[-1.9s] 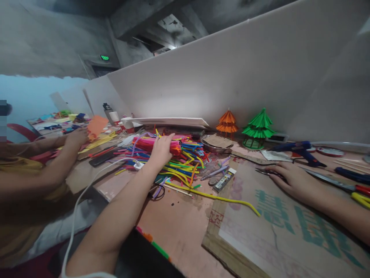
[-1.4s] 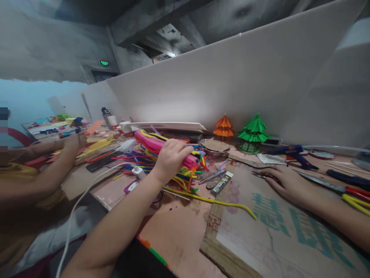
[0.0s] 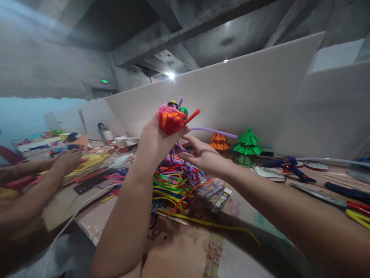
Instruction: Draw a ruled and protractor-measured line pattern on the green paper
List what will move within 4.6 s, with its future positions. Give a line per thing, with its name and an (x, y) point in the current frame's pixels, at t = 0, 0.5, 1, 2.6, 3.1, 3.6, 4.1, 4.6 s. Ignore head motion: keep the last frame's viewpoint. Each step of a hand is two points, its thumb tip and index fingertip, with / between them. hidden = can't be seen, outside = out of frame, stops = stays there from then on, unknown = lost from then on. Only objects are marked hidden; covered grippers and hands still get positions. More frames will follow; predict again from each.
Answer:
bundle of colorful pipe cleaners: (172, 118) (111, 105) (139, 114) (339, 161) (289, 139) (246, 111) (264, 112) (203, 145)
long red pipe cleaner: hidden hidden hidden hidden hidden (270, 199) (263, 223) (263, 223)
red pipe cleaner: hidden hidden hidden outside outside outside (361, 230) (361, 230)
left hand: (191, 128)/(178, 118) (144, 103)/(128, 100) (169, 116)/(140, 96) outside/(330, 137) (295, 157)/(284, 136) (250, 130)/(239, 111) (268, 133)/(259, 113) unknown
right hand: (179, 156)/(178, 140) (179, 151)/(180, 150) (172, 160)/(173, 154) (335, 130)/(310, 143) outside/(354, 129) (327, 206)/(309, 193) (347, 267)/(306, 240) (318, 234)/(294, 216)

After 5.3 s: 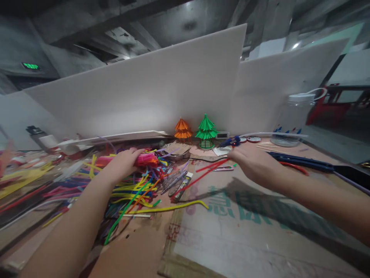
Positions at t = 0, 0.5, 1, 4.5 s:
bundle of colorful pipe cleaners: (130, 159) (124, 166) stops
long red pipe cleaner: (199, 176) (153, 196) (165, 199) (165, 199)
printed cardboard mat: (254, 220) (254, 220) (262, 221) (291, 216)
left hand: (146, 162)/(146, 153) (147, 154)/(152, 152) (177, 198)/(176, 190) (198, 167)/(195, 164)
right hand: (235, 159)/(229, 163) (178, 164)/(174, 167) (188, 242)/(181, 236) (250, 184)/(244, 183)

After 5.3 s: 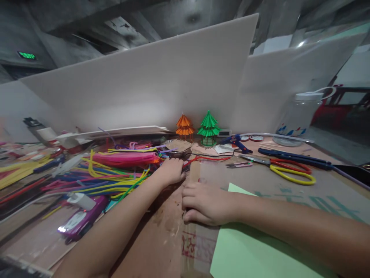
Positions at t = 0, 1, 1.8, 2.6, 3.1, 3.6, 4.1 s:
lavender pen: hidden hidden hidden (178, 155) (177, 154) (188, 156) (189, 165)
small pink thread snips: (239, 164) (239, 164) (239, 168) (194, 179) stops
left hand: (185, 173)/(183, 166) (181, 161)/(179, 156) (175, 168)/(174, 162) (171, 164)/(168, 159) (167, 160)/(162, 159) (188, 161)/(181, 165) (177, 159)/(174, 156)

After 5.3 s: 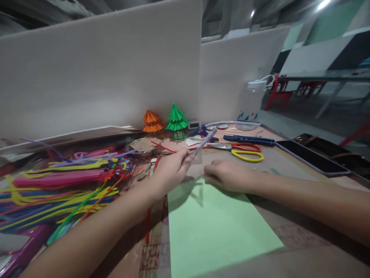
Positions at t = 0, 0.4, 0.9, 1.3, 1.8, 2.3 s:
green paper sheet: (217, 228) (219, 144) (201, 151) (185, 154) stops
lavender pen: (202, 144) (190, 145) (183, 145) (177, 145) (172, 144) (169, 144)
clear plastic protractor: (195, 157) (181, 154) (171, 153) (164, 153) (161, 152) (161, 154)
right hand: (206, 180)/(207, 180) (235, 131)/(233, 137) (224, 133)/(213, 140) (205, 186)/(194, 173) (219, 202)/(204, 189) (191, 186)/(181, 164)

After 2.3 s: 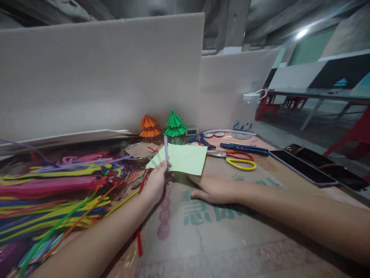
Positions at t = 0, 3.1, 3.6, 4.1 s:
green paper sheet: (182, 159) (178, 162) (184, 162) (208, 195)
lavender pen: (166, 150) (171, 152) (175, 152) (198, 177)
clear plastic protractor: (157, 160) (160, 159) (162, 159) (180, 172)
printed cardboard mat: (231, 216) hidden (245, 232) (245, 232)
left hand: (167, 158)/(169, 159) (169, 161)/(170, 164) (175, 163)/(175, 163) (190, 188)/(187, 189)

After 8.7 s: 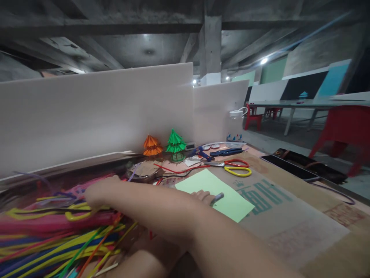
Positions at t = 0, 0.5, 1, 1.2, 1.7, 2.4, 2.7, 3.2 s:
green paper sheet: (217, 195) (217, 195) (217, 195) (217, 195) (217, 205) (224, 214) (228, 225) (228, 225)
lavender pen: (217, 198) (217, 197) (214, 200) (223, 207) (214, 199) (215, 194) (214, 192) (236, 170)
left hand: (215, 214)/(215, 202) (218, 215)/(219, 204) (214, 221)/(211, 205) (219, 227)/(214, 206) (195, 205)/(202, 200) (194, 202)/(198, 201) (195, 201)/(198, 200) (210, 207)/(209, 202)
right hand: (81, 208)/(85, 204) (86, 211)/(90, 200) (179, 181)/(174, 182) (214, 170)/(209, 170) (208, 181)/(202, 171) (215, 179)/(217, 178) (225, 186)/(217, 172) (224, 157)/(230, 175)

